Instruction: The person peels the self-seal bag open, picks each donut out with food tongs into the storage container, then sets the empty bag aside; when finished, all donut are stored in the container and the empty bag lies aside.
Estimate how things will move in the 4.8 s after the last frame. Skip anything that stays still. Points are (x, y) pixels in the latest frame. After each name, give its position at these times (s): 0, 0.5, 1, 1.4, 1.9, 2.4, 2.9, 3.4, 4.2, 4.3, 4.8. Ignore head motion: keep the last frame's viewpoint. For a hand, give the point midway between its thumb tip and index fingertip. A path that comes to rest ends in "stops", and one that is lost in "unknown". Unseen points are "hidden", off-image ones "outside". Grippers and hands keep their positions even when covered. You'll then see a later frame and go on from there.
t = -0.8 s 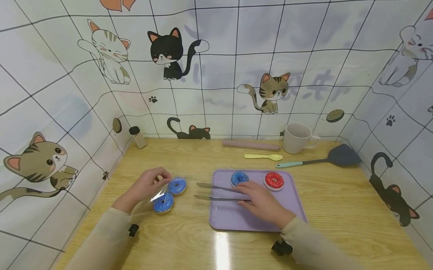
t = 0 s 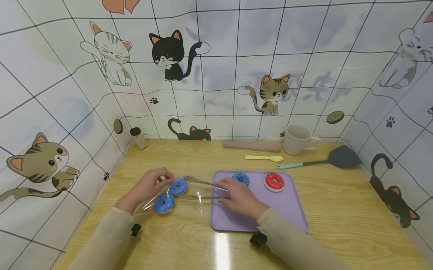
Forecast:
metal food tongs: (212, 191) (209, 190) (215, 193) (227, 196) (249, 201) (277, 202) (304, 204) (318, 209) (320, 212) (316, 210) (280, 199)
blue frosted donut: (178, 187) (178, 187) (184, 190) (193, 194) (213, 196) (239, 198) (264, 199) (278, 204) stops
right hand: (218, 192) (215, 192) (223, 195) (234, 198) (259, 204) (288, 205) (316, 206) (330, 210) (331, 212) (326, 212) (291, 204)

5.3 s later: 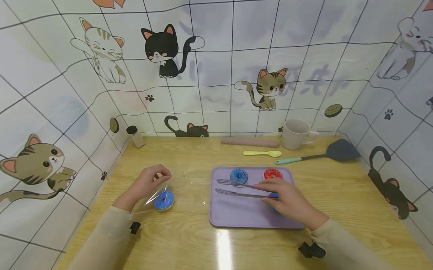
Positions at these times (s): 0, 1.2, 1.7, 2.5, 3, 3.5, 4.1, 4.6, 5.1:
metal food tongs: (249, 191) (206, 194) (200, 193) (196, 195) (191, 195) (197, 195) (222, 194) (241, 195) (263, 202)
blue frosted donut: (164, 200) (164, 200) (164, 200) (160, 198) (160, 198) (165, 197) (187, 194) (204, 192) (223, 198)
right hand: (260, 193) (216, 194) (210, 194) (207, 195) (204, 194) (209, 195) (233, 194) (253, 196) (274, 205)

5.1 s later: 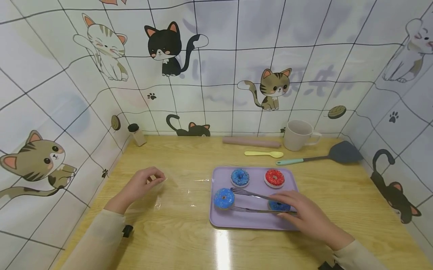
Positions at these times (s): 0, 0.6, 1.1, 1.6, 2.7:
metal food tongs: (265, 203) (279, 206) (281, 208) (300, 194) (329, 191)
blue frosted donut: (224, 199) (237, 201) stops
right hand: (275, 206) (289, 210) (293, 212) (311, 201) (343, 202)

